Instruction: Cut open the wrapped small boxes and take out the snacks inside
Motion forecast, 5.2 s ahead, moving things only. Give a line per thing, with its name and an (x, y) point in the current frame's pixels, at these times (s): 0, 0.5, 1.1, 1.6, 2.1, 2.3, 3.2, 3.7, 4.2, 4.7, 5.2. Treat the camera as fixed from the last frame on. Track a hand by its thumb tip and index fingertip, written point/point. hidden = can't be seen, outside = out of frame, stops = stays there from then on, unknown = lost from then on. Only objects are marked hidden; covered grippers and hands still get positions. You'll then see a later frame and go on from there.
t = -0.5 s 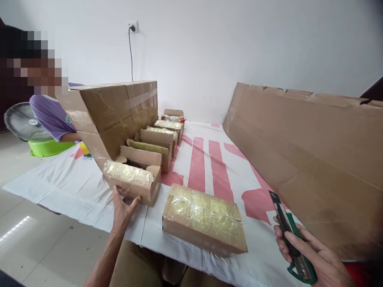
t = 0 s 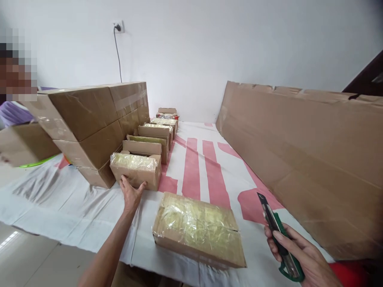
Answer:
green utility knife: (280, 239) (268, 232) (209, 218) (187, 208) (180, 210) (180, 210) (177, 211) (224, 223) (286, 238) (242, 232) (264, 265)
small taped cardboard box: (137, 166) (139, 162) (141, 156) stops
small taped cardboard box: (199, 230) (199, 230) (192, 230) (189, 232) (185, 231) (186, 232) (185, 233) (190, 233) (196, 236) (198, 238) (205, 254)
right hand: (270, 230)/(266, 225) (263, 230)/(256, 228) (213, 221)/(202, 216) (192, 212)/(193, 214) (188, 214)/(190, 214) (186, 214)/(188, 213) (194, 214)/(193, 221) unknown

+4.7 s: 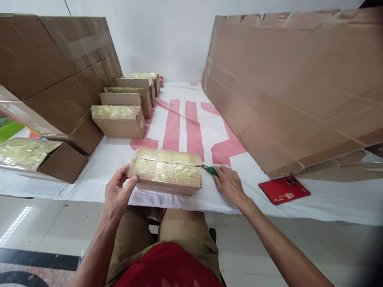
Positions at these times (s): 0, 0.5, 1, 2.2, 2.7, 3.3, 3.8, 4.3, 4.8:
green utility knife: (212, 171) (224, 179) stops
small taped cardboard box: (166, 171) (164, 175) (165, 171) (173, 155) (161, 154) (186, 141) stops
pink and white wipes pack: hidden (163, 172) (163, 172) hidden hidden (175, 183) (127, 184) (78, 168) (113, 161)
left hand: (138, 173)/(132, 164) (135, 180)/(128, 181) (135, 184)/(130, 185) (162, 184)/(147, 160) (161, 176)/(149, 156) (141, 168)/(136, 154) (107, 191)/(107, 161) (67, 186)/(63, 157) (104, 168)/(108, 160)
right hand: (214, 175)/(212, 169) (209, 176)/(198, 175) (186, 154)/(184, 147) unknown

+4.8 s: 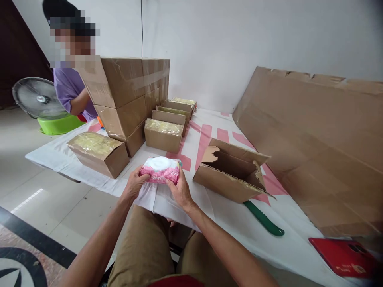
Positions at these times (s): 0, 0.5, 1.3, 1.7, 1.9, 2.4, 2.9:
small taped cardboard box: (231, 172) (231, 172) (231, 172) (241, 172) (223, 176) (157, 166) (155, 165)
pink and white wipes pack: (161, 170) (157, 150) (160, 148) stops
left hand: (149, 174)/(151, 168) (150, 155)/(145, 148) (189, 184)/(180, 169) (220, 165)/(207, 159) (194, 171)/(186, 169) (134, 165)/(125, 164) (135, 160)/(120, 153)
right hand: (167, 178)/(176, 161) (166, 169)/(169, 157) (225, 227)/(218, 227) (257, 193)/(262, 181) (240, 200)/(245, 184) (180, 185)/(184, 167) (175, 188)/(179, 171)

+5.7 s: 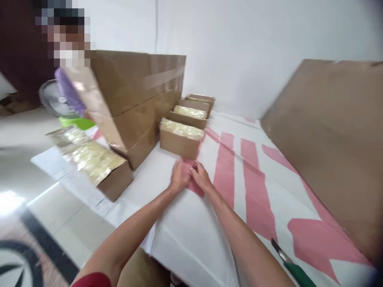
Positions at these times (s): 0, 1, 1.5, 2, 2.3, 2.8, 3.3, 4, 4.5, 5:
green utility knife: (293, 268) (293, 268) (293, 268) (290, 271) outside (207, 232) (229, 242) (243, 248) (298, 272) outside
small taped cardboard box: (99, 169) (117, 188) (213, 250) (220, 254) (218, 251) (208, 249) (214, 252) (205, 249) (219, 255) (218, 250)
left hand: (191, 175)/(188, 160) (83, 187)/(80, 173) (165, 268)/(158, 229) (183, 236)/(179, 212) (178, 239)/(179, 210) (175, 243)/(180, 209) (175, 245)/(178, 210) (176, 248)/(178, 210) (180, 248)/(182, 212) (179, 245)/(181, 212)
right hand: (190, 167)/(188, 162) (147, 185)/(146, 179) (278, 259)/(257, 234) outside/(290, 267) outside/(330, 283) (209, 241)/(214, 238) (232, 247)/(246, 260) (226, 251)/(222, 260) unknown

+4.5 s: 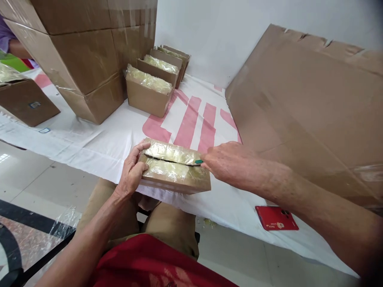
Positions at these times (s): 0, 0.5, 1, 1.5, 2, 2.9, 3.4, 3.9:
green utility knife: (216, 164) (243, 171) (216, 179) (221, 183) stops
small taped cardboard box: (174, 167) (177, 168) (178, 168) (176, 167) (168, 166) (167, 162) (161, 162) (159, 163)
left hand: (145, 165)/(149, 146) (145, 164)/(147, 146) (145, 171)/(139, 155) (147, 173)/(139, 172) (133, 161)/(131, 164) (133, 169)/(130, 173) (130, 170)/(128, 173) (128, 172)/(127, 175)

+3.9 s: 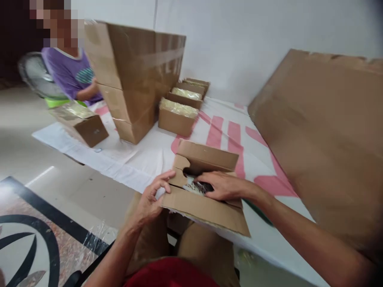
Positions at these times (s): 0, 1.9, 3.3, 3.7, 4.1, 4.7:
small taped cardboard box: (205, 187) (226, 165) stops
white Super Meal snack packet: (197, 187) (297, 194) (182, 192) (152, 161) (169, 136) (176, 131)
left hand: (172, 193)/(169, 196) (207, 192)/(196, 168) (149, 198)/(150, 182) (140, 167)/(139, 165) (157, 138)/(157, 138) (165, 134)/(165, 132)
right hand: (207, 195)/(196, 188) (355, 210)/(333, 195) (207, 216)/(198, 191) (166, 172)/(166, 163) (177, 144)/(181, 137) (182, 141)/(185, 136)

